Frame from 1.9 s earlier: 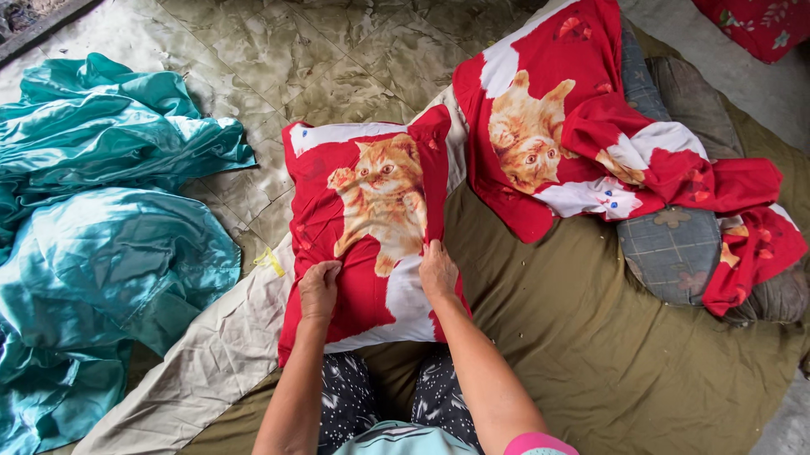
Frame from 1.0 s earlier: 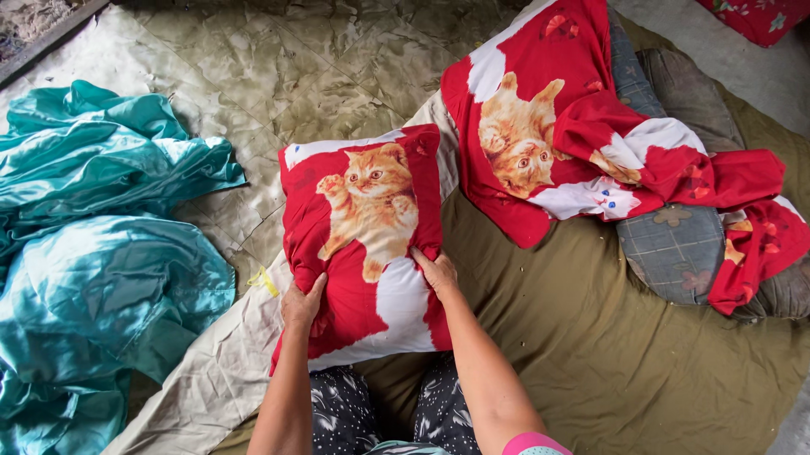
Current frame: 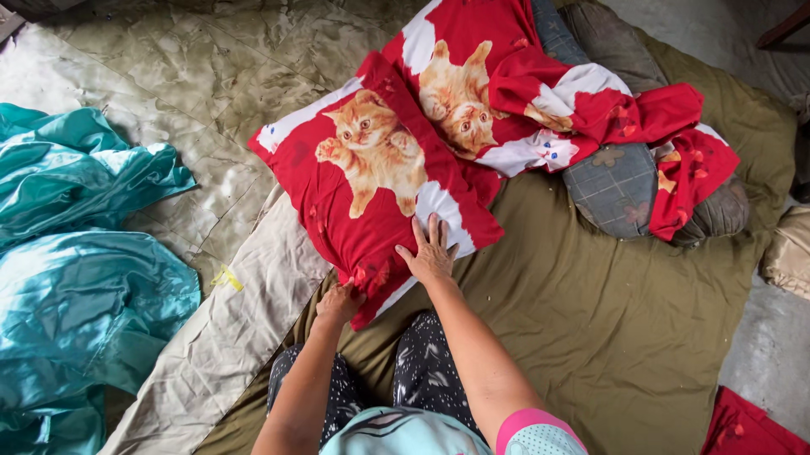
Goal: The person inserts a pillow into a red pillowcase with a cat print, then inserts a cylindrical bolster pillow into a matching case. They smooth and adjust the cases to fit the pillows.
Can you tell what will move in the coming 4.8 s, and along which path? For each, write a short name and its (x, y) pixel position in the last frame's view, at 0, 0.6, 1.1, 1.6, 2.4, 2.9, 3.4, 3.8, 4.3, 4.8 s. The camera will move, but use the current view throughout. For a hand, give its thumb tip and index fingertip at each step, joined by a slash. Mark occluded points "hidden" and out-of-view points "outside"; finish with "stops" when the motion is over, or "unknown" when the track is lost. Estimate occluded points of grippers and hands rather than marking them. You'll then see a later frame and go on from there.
red cat-print bolster case: (620, 120) (620, 120) (620, 120) (620, 120) (620, 120) (620, 120) (620, 120) (620, 120) (620, 120) (594, 164)
left hand: (365, 297)/(351, 278) (345, 285)/(332, 268) (360, 288)/(350, 267) (365, 281)/(349, 260) (372, 250)/(327, 240) (374, 248)/(336, 234) (396, 244)/(374, 226) (431, 210)/(414, 192) (445, 204)/(432, 191) (454, 213)/(430, 203)
right hand: (396, 248)/(415, 216) (418, 278)/(434, 246) (483, 283)/(502, 263) (476, 283)/(493, 268) (454, 227)/(461, 230) (457, 235)/(467, 233) (493, 249)/(500, 243) (518, 231)/(525, 226) (519, 190)/(532, 186) (489, 238)/(502, 235)

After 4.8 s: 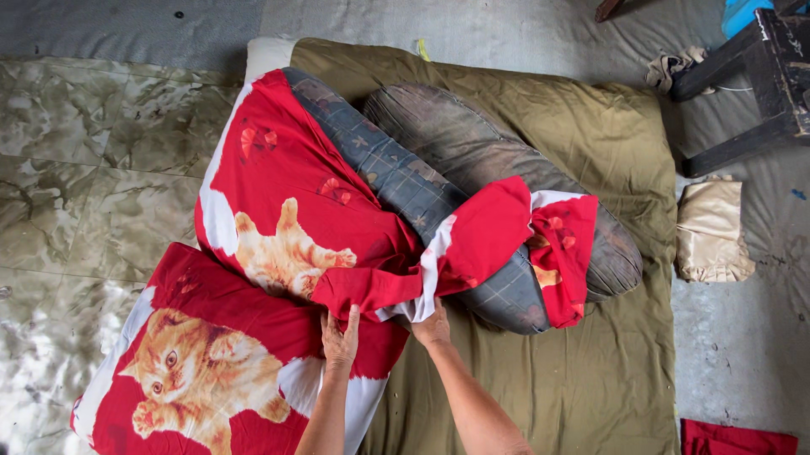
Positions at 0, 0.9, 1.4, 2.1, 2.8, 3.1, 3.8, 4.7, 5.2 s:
red cat-print bolster case: (462, 250) (445, 273) (459, 385) (462, 432) (377, 435) (386, 447) outside outside outside
left hand: (356, 308)/(329, 301) (305, 322)/(299, 323) (314, 375)/(311, 370) (314, 421)/(321, 398) (324, 420)/(293, 409) (325, 400)/(336, 390) (397, 403)/(398, 388) (467, 380)/(456, 363) (428, 356)/(424, 352)
right hand: (407, 308)/(419, 294) (438, 287)/(454, 274) (478, 319)/(479, 319) (470, 335)/(472, 314) (418, 369)/(420, 362) (368, 389)/(370, 374) (469, 366)/(466, 367) (546, 412)/(572, 393) (537, 373)/(544, 369)

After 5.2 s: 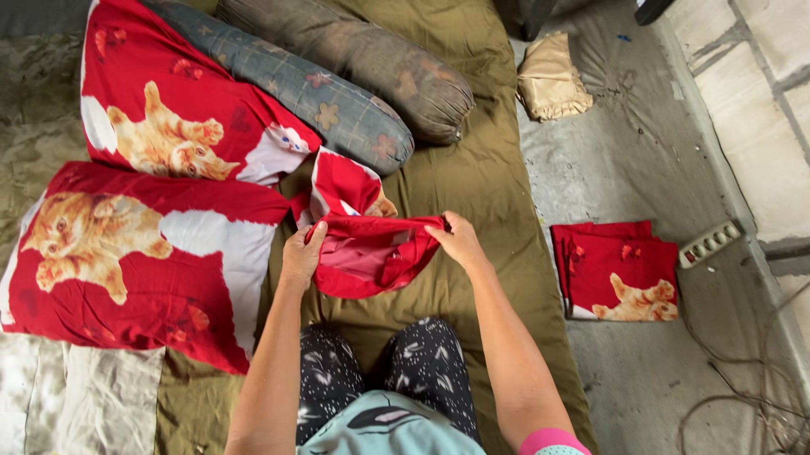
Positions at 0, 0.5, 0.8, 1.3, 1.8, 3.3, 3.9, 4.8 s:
red cat-print bolster case: (361, 234) (367, 228) (366, 238) (372, 259) (367, 250) (349, 286) (356, 270) (344, 283)
blue plaid bolster pillow: (289, 82) (289, 82) (289, 82) (285, 80) (279, 69) (373, 180) (384, 204) (462, 305)
left hand: (324, 223)/(327, 228) (320, 203)/(319, 208) (323, 200)/(321, 205) (332, 216)/(325, 222) (314, 222)/(319, 225) (315, 214)/(316, 213) (314, 211)/(315, 210) (295, 208)/(299, 206)
right hand: (430, 226)/(437, 224) (402, 193)/(413, 186) (381, 183)/(407, 151) (384, 189)/(403, 174) (374, 189)/(379, 175) (367, 207)/(368, 178) (401, 202)/(395, 200) (357, 268)/(367, 251)

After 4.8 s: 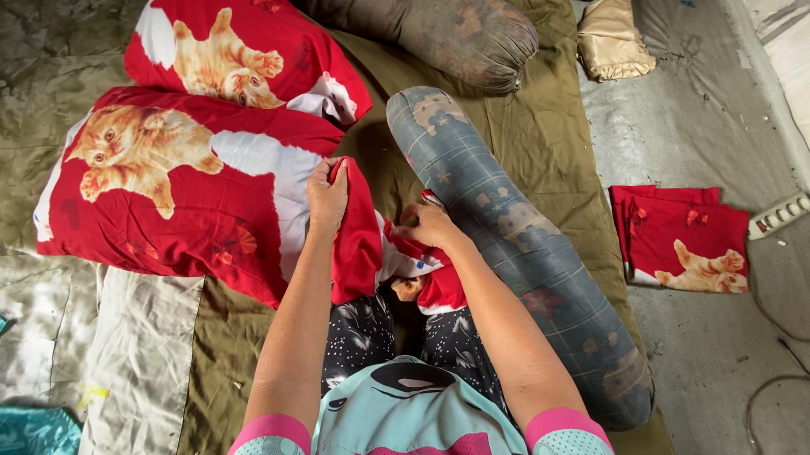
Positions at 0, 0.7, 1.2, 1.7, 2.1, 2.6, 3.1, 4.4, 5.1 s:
red cat-print bolster case: (386, 246) (346, 67) (313, 97) (329, 130) (332, 133) (333, 137) (343, 134) (344, 120) (337, 116)
left hand: (345, 161)/(347, 161) (297, 157)/(295, 155) (325, 173)/(336, 181) (329, 189)/(302, 179) (314, 215)/(320, 180) (332, 199)/(330, 183) (311, 194)/(322, 180) (298, 200)/(297, 176) (289, 202)/(290, 187)
right hand: (398, 233)/(407, 219) (406, 92)/(444, 41) (368, 189)/(373, 165) (365, 191)/(391, 153) (420, 185)/(423, 138) (424, 176)/(421, 160) (443, 171)/(444, 160) (445, 162)/(431, 142) (442, 159)/(431, 154)

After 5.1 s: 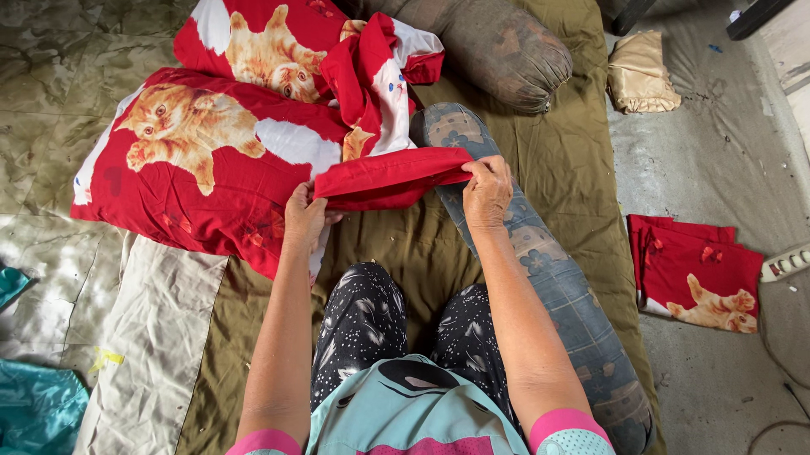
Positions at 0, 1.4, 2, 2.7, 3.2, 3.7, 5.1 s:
red cat-print bolster case: (382, 120) (388, 113) (398, 169) (397, 111) (400, 119) stops
blue plaid bolster pillow: (544, 268) (544, 268) (544, 268) (544, 268) (544, 268) (513, 250) (506, 271)
left hand: (323, 194)/(325, 181) (376, 146)/(376, 141) (395, 220)/(395, 218) (390, 168)/(381, 151) (396, 175)/(396, 172) (406, 198)/(401, 197) (422, 221)/(410, 210)
right hand: (476, 174)/(466, 167) (452, 135)/(461, 110) (463, 193)/(463, 201) (482, 168)/(485, 170) (482, 169)/(483, 160) (484, 181)/(483, 175) (476, 207)/(485, 201)

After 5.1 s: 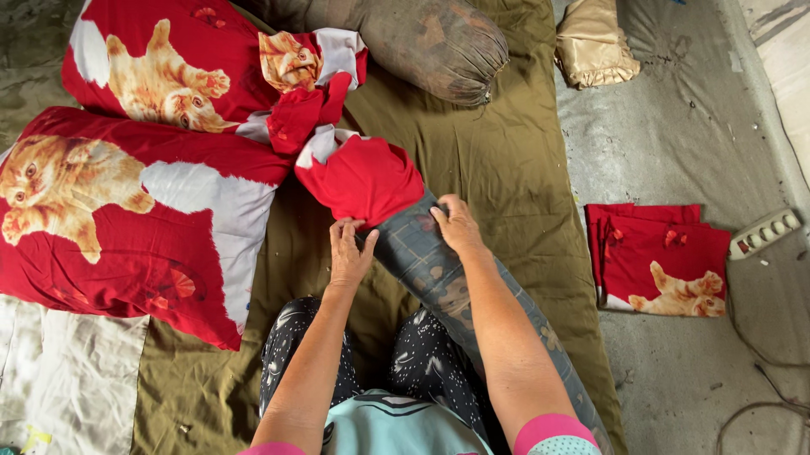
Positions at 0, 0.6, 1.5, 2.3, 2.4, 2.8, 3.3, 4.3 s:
red cat-print bolster case: (332, 133) (318, 129) (291, 119) (305, 125) (305, 125) (302, 137) (306, 157) (319, 141)
blue plaid bolster pillow: (456, 297) (458, 308) (435, 331) (420, 331) (416, 333) (449, 323) (469, 302) (486, 306)
left hand: (374, 234)/(360, 223) (336, 226)/(317, 213) (304, 204)/(281, 187) (314, 203)/(311, 206) (327, 211)/(307, 203) (326, 224)/(320, 219) (343, 247)/(339, 237) (334, 239)/(330, 239)
right hand: (431, 208)/(441, 200) (387, 240)/(407, 250) (350, 228)/(356, 217) (340, 183)/(335, 173) (355, 192)/(352, 181) (395, 218)/(381, 214) (385, 232)/(398, 226) (378, 236)/(389, 200)

